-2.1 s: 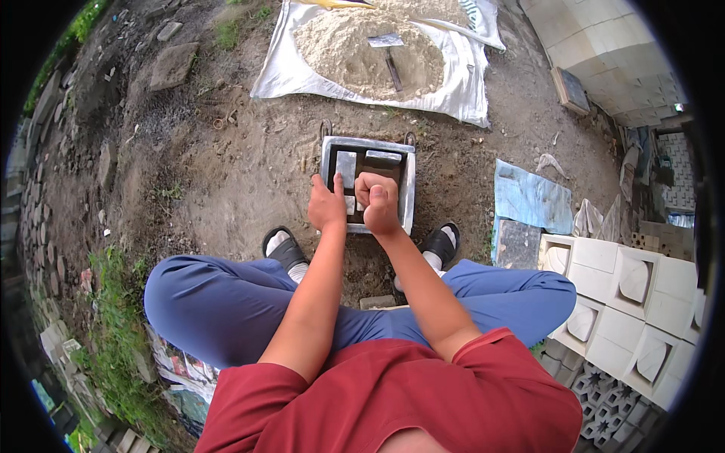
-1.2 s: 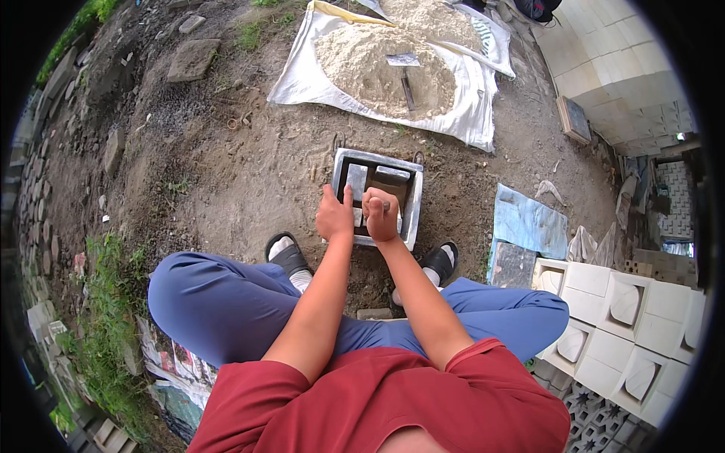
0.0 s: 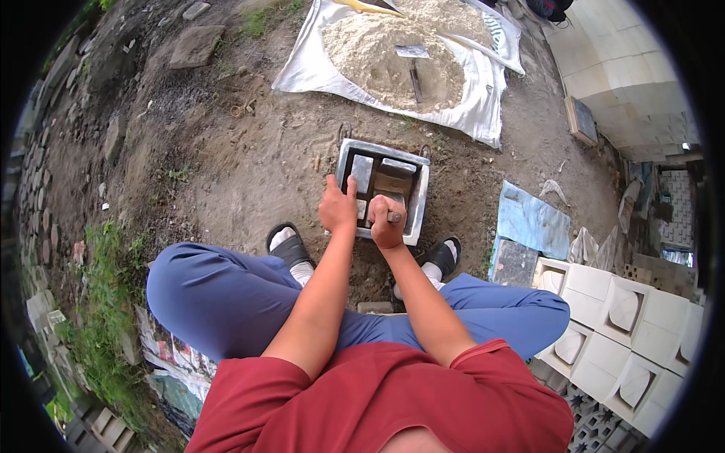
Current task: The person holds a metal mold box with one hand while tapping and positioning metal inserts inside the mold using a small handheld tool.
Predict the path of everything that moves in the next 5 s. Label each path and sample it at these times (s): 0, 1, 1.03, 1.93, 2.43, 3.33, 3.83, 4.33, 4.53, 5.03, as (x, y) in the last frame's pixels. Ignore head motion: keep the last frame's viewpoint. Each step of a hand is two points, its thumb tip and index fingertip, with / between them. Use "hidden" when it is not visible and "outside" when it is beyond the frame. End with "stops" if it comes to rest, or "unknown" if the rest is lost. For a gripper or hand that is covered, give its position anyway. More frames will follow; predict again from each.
small handheld tamping tool: (387, 216) (395, 207) (398, 206) (395, 211) (393, 205) (378, 197) (382, 198) (394, 184) (391, 194) (398, 188)
right hand: (379, 192)/(378, 216) (395, 181)/(394, 211) (397, 179)/(397, 209) (389, 190)/(387, 214) (388, 177)/(391, 209) (366, 178)/(367, 202) (370, 177)/(371, 198) (394, 156)/(394, 184) (382, 172)/(379, 194) (390, 168)/(390, 191)

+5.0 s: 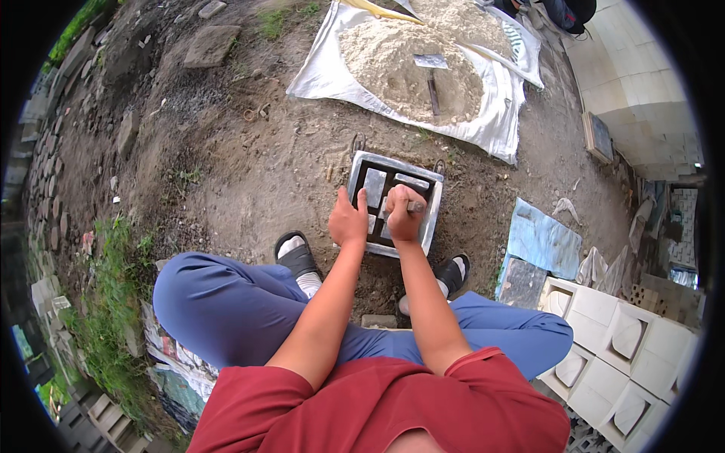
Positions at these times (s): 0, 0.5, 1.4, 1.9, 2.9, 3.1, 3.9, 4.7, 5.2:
small handheld tamping tool: (406, 206) (411, 196) (400, 188) (411, 176) (417, 217) (419, 206) (411, 204) (417, 199) (419, 193)
right hand: (399, 185)/(398, 208) (418, 170)/(416, 201) (388, 170)/(387, 189) (406, 150)/(402, 175) (427, 192)/(422, 223) (417, 182)/(414, 208) (409, 185)/(407, 207) (426, 179)/(420, 203) (420, 173)/(414, 195)

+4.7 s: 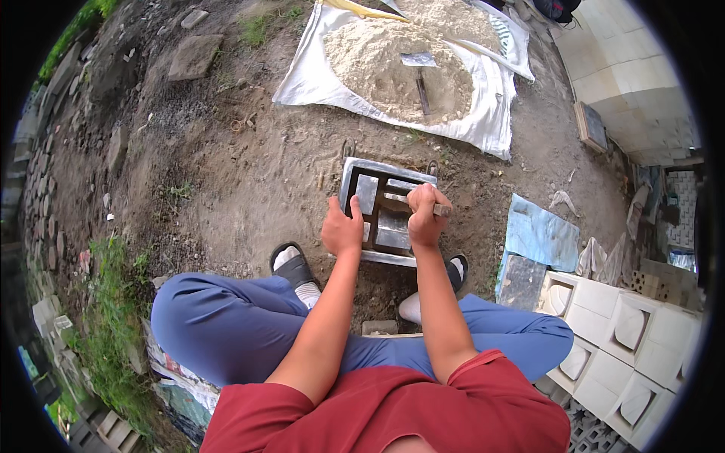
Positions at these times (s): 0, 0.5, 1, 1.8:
small handheld tamping tool: (417, 204) (419, 197) (412, 205) (433, 213)
left hand: (354, 197)/(337, 202) (358, 197)/(340, 201) (357, 195)/(339, 199) (357, 193)/(337, 184)
right hand: (426, 183)/(420, 208) (419, 177)/(413, 199) (412, 187)/(409, 206) (456, 195)/(445, 218)

